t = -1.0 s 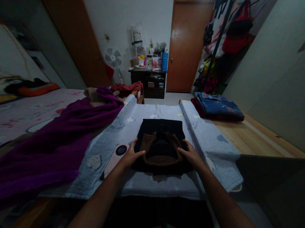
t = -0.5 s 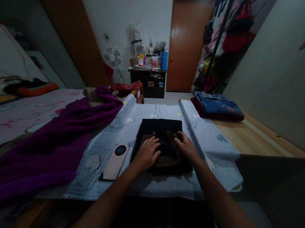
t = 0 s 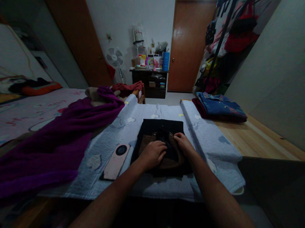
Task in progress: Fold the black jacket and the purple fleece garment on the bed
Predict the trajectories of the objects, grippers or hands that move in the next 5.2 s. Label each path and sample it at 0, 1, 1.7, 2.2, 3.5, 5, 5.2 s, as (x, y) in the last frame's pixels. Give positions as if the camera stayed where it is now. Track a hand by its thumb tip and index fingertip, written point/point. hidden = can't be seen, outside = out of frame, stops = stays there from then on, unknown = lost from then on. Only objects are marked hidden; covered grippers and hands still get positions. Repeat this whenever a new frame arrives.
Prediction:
left hand: (165, 152)/(168, 150) (169, 140)/(173, 133) (155, 139)/(156, 133) (153, 139)/(156, 133) (162, 150)/(159, 138) (147, 142)/(142, 135) (147, 144)/(141, 136)

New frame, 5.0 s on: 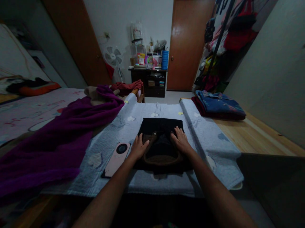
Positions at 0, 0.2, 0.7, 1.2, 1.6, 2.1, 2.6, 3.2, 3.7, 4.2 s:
left hand: (147, 141)/(142, 134) (147, 142)/(142, 135) (144, 136)/(136, 132) (145, 137)/(140, 134) (158, 150)/(158, 143) (163, 168)/(165, 157) (159, 161)/(160, 159) (152, 153)/(155, 155) (152, 159)/(154, 161) (151, 159)/(154, 159)
right hand: (172, 136)/(174, 130) (172, 140)/(173, 133) (180, 133)/(185, 129) (179, 134)/(184, 130) (169, 146)/(170, 137) (175, 165)/(172, 153) (178, 161)/(174, 160) (170, 156)/(167, 157) (171, 163)/(168, 163) (171, 164)/(166, 162)

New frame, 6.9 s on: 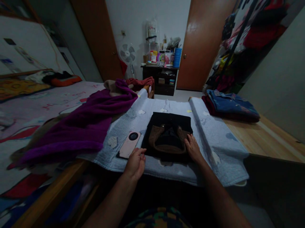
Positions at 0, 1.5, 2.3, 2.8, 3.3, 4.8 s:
left hand: (145, 150)/(140, 150) (167, 146)/(167, 146) stops
right hand: (185, 141)/(186, 135) (188, 131)/(192, 125) (170, 113)/(172, 112) unknown

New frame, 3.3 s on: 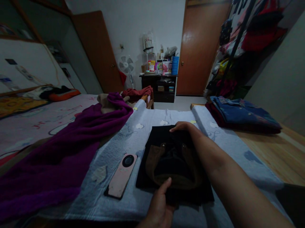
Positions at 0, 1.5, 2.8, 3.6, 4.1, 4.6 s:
black jacket with brown collar: (174, 161) (171, 165) (176, 156) (173, 154) (175, 155) (173, 161)

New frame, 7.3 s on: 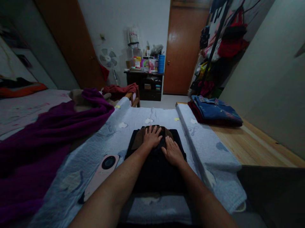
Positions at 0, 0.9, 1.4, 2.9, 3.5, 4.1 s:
left hand: (162, 136)/(161, 128) (162, 137)/(161, 128) (162, 137)/(161, 128) (146, 143)/(141, 133) (148, 159)/(141, 146) (145, 162)/(136, 150)
right hand: (162, 148)/(166, 138) (164, 139)/(171, 133) (169, 138)/(175, 133) (161, 149)/(165, 139) (160, 155)/(164, 144) (163, 160)/(169, 148)

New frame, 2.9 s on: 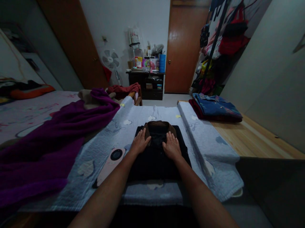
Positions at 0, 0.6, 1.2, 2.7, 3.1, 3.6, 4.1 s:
left hand: (150, 137)/(145, 129) (152, 151)/(145, 140) (150, 154)/(141, 143) (149, 160)/(142, 148) (142, 162)/(135, 151) (140, 154)/(132, 149) (141, 156)/(135, 154)
right hand: (164, 142)/(167, 134) (163, 148)/(166, 138) (165, 152)/(171, 142) (174, 155)/(178, 146) (178, 157)/(184, 148) (162, 160)/(164, 147) (178, 155)/(183, 147)

